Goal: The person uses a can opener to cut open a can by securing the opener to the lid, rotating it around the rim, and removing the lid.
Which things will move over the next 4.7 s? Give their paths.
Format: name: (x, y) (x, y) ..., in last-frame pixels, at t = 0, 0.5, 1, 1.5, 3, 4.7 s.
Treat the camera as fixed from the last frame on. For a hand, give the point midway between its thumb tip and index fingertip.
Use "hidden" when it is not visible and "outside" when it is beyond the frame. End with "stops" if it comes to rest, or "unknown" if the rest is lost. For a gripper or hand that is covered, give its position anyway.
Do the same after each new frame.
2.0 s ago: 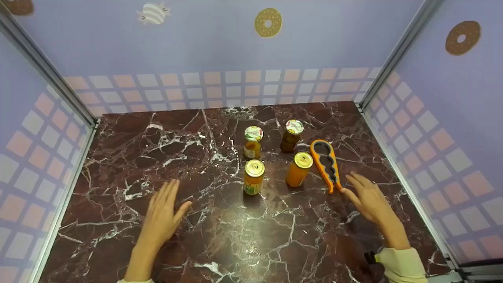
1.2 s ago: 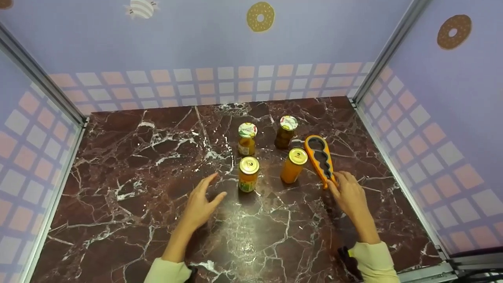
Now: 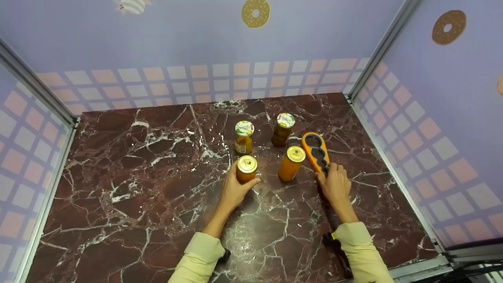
orange and gray jar opener: (317, 155) (317, 155) (317, 155) (324, 159) (278, 172) (235, 204)
orange jar with green label: (245, 175) (246, 174) (247, 174) (247, 176) (241, 194) hidden
gold jar lid with white underside: (247, 164) (247, 164) (247, 164) (248, 166) (241, 184) (240, 203)
left hand: (246, 166) (248, 166) (249, 165) (249, 167) (246, 185) (244, 209)
right hand: (320, 166) (317, 166) (318, 166) (326, 171) (292, 192) (257, 211)

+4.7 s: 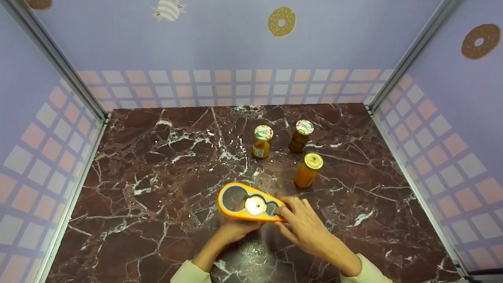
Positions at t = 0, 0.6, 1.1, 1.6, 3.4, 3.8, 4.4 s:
orange and gray jar opener: (251, 204) (251, 205) (251, 204) (251, 203) (252, 205) (259, 200) (270, 203)
gold jar lid with white underside: (255, 205) (255, 205) (255, 205) (255, 204) (258, 202) (265, 199) (276, 202)
right hand: (272, 214) (276, 200) (277, 197) (277, 196) (271, 189) (280, 187) (290, 192)

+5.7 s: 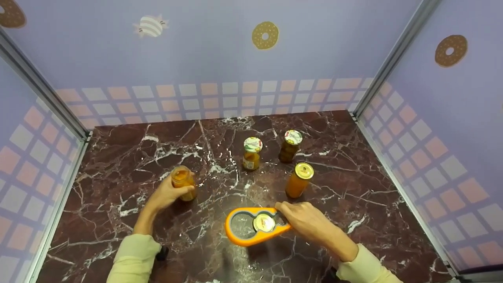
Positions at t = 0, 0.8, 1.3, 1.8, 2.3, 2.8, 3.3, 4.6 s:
orange jar with green label: (185, 186) (166, 168) (156, 157) (153, 154) (151, 153) (152, 153) stops
left hand: (191, 177) (168, 156) (157, 149) (153, 146) (152, 145) (149, 145) (142, 158) (252, 217)

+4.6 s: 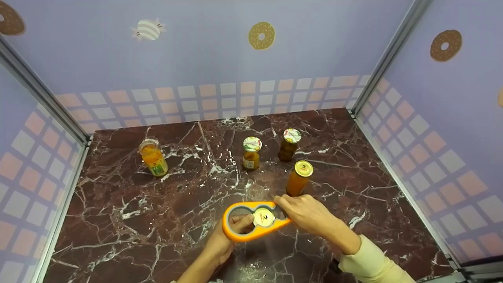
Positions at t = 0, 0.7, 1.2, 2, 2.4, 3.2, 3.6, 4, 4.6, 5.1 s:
gold jar lid with white underside: (264, 218) (265, 219) (262, 222) (218, 213) (176, 197) (157, 187) stops
left hand: (253, 215) (256, 215) (254, 217) (211, 212) (172, 197) (157, 190) (157, 192) (152, 194) (151, 192) (159, 190)
right hand: (276, 202) (275, 209) (277, 208) (277, 215) stops

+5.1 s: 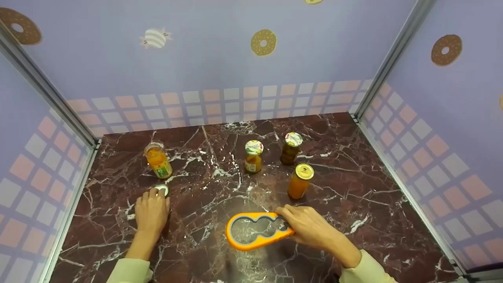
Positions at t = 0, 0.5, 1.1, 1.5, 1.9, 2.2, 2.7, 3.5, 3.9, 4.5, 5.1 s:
orange and gray jar opener: (260, 229) (262, 230) (262, 233) (264, 233) (266, 232) (269, 231) (272, 230) (274, 225) (275, 220) (271, 216) (268, 215)
amber jar with patterned white lid: (253, 157) (253, 157) (253, 157) (253, 157) (253, 157) (253, 157) (254, 157) (243, 167) (232, 181) (229, 199) (243, 217)
left hand: (163, 192) (186, 185) (222, 165) (238, 155) (245, 152) (250, 151) (254, 148) (244, 160) (234, 175) (233, 193) (246, 216)
right hand: (276, 219) (281, 218) (282, 219) (286, 219) (287, 217) (291, 218) (294, 219) (294, 214) (296, 210) (290, 207) (286, 207)

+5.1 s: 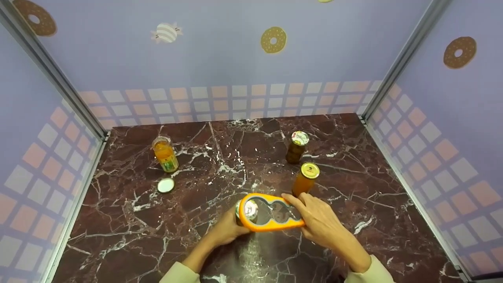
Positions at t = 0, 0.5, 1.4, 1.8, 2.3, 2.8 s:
orange and gray jar opener: (272, 212) (270, 217) (267, 222) stops
amber jar with patterned white lid: (247, 213) (259, 223) (270, 226) stops
left hand: (250, 212) (264, 223) (273, 225) stops
right hand: (291, 204) (285, 208) (283, 213) stops

